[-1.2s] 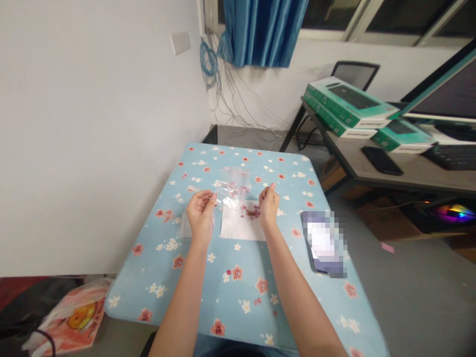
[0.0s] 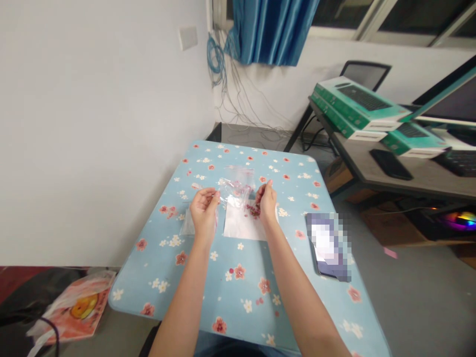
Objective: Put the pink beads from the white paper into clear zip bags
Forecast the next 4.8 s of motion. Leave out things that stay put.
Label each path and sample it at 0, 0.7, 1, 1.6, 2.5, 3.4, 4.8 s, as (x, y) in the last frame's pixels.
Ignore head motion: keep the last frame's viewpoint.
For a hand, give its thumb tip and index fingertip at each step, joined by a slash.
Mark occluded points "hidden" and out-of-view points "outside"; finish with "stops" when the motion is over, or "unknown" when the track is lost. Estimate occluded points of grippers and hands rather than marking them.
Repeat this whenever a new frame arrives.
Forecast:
clear zip bag: (234, 192) (235, 192) (234, 192) (234, 193) (216, 206) (209, 218) (211, 221)
handful of pink beads: (260, 196) (260, 197) (260, 200) (257, 208) stops
left hand: (220, 194)/(214, 190) (220, 193)/(214, 190) (220, 193)/(214, 190) (220, 193)/(214, 191) (203, 198)/(195, 195) (215, 224)/(215, 208) outside
right hand: (272, 179)/(261, 194) (274, 180)/(259, 194) (277, 182)/(257, 191) (280, 184)/(255, 187) (229, 202)/(232, 211) (252, 198)/(251, 197) (258, 189)/(256, 190)

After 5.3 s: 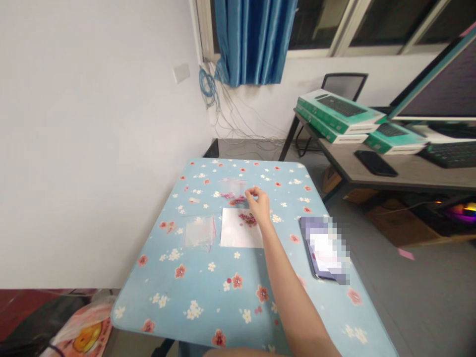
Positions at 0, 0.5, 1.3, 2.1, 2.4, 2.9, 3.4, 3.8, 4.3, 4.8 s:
clear zip bag: (234, 191) (233, 190) (233, 190) (244, 221) (246, 219) (245, 219) (244, 219) (244, 218) (245, 219) (245, 224)
right hand: (247, 192)/(246, 195) (243, 185)/(241, 185) (237, 180)/(234, 183) (254, 222)/(255, 226) (255, 223)/(256, 229) (247, 226)/(248, 229) (249, 225)/(250, 229) (248, 225)/(249, 228) (249, 223)/(246, 228) (259, 220)/(256, 225)

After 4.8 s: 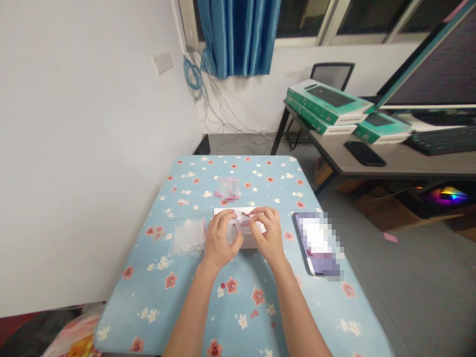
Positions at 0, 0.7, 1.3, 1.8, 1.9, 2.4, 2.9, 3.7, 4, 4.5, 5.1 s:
left hand: (236, 231)/(238, 218) (246, 235)/(237, 211) (245, 234)/(242, 212) (243, 230)/(237, 208) (243, 229)/(237, 208) (241, 229)/(236, 209) (243, 228)/(239, 219) (227, 217)/(225, 221) (230, 219)/(229, 222) (231, 218)/(229, 223) (226, 215)/(228, 216)
right hand: (251, 220)/(249, 226) (249, 225)/(247, 232) (248, 223)/(247, 223) (239, 234)/(238, 227) (236, 238)/(235, 229) (239, 231)/(236, 234) (252, 225)/(250, 228) (253, 223)/(252, 226) (250, 225)/(250, 228) (251, 225)/(252, 228) (254, 219)/(252, 227)

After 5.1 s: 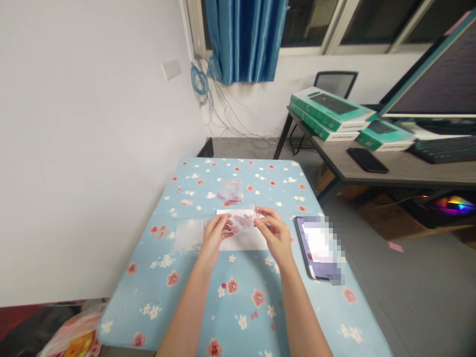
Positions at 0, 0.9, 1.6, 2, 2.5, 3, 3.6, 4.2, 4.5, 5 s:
clear zip bag: (242, 221) (244, 220) (247, 223) (247, 223) (237, 225) (238, 222) (218, 233) (191, 235) (191, 234) (199, 233)
handful of pink beads: (231, 229) (233, 231) (245, 231) (252, 231) (242, 235) hidden hidden hidden hidden hidden
left hand: (228, 216)/(230, 217) (232, 216)/(234, 218) (236, 222)/(239, 216) (240, 226)/(240, 221) (229, 219)/(228, 216) (227, 219)/(222, 212) (203, 235)/(199, 229) (174, 237)/(173, 233) (180, 238)/(181, 231) (203, 236)/(204, 231)
right hand: (256, 220)/(254, 228) (260, 214)/(262, 208) (258, 214)/(259, 216) (255, 216)/(257, 216) (242, 221)/(240, 217) (246, 216)/(244, 219) (236, 220)/(241, 232) (206, 223)/(213, 233) (229, 211)/(234, 224) (265, 199)/(266, 216)

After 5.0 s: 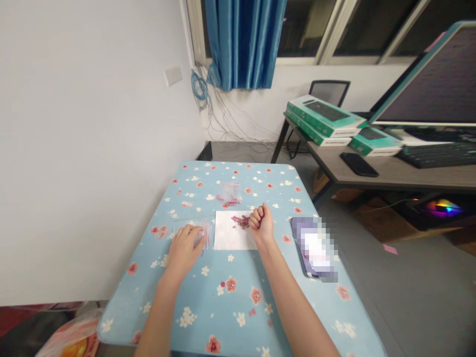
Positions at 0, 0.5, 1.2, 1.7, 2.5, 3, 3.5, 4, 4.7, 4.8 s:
clear zip bag: (199, 234) (186, 237) stops
handful of pink beads: hidden hidden (239, 210) (239, 209) (236, 208) (235, 212) (232, 220) (237, 222) stops
left hand: (202, 237)/(204, 232) (225, 224)/(227, 220) (230, 228)/(230, 226) (230, 226)/(230, 225) (229, 225)/(232, 224) (230, 225)/(232, 223) (230, 224)/(232, 224) (231, 218)/(230, 216) (223, 202)/(225, 198) (222, 200)/(224, 198)
right hand: (263, 201)/(264, 217) (248, 194)/(245, 210) (247, 195)/(243, 208) (249, 194)/(242, 206) (251, 194)/(239, 200) (248, 194)/(234, 199) (247, 192)/(227, 198) (264, 190)/(258, 194) (232, 200)/(232, 195) (231, 200)/(231, 195)

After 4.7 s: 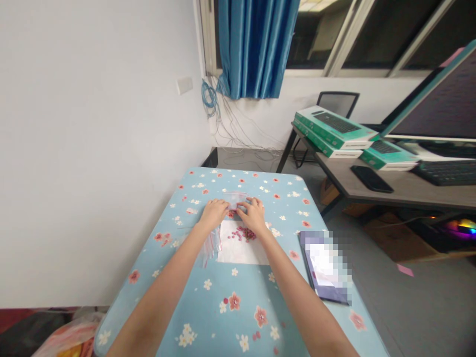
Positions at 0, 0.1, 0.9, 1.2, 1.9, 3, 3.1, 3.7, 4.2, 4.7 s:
clear zip bag: (234, 204) (234, 205) (241, 223) (239, 231) (240, 234) (241, 232) (242, 232) (243, 231) (243, 233) (241, 235)
left hand: (228, 210)/(230, 207) (227, 208)/(230, 207) (228, 218)/(228, 217) (227, 225)/(227, 222) (244, 233)/(244, 233) (239, 232)/(241, 231) (239, 232)/(241, 231) (241, 235)/(243, 233) (240, 235)/(242, 237) (237, 234)/(239, 235)
right hand: (237, 209)/(237, 204) (237, 209)/(237, 204) (252, 224)/(249, 227) (249, 229)/(249, 238) (242, 234)/(243, 238) (244, 234)/(240, 235) (244, 233)/(241, 235) (245, 233)/(244, 236) stops

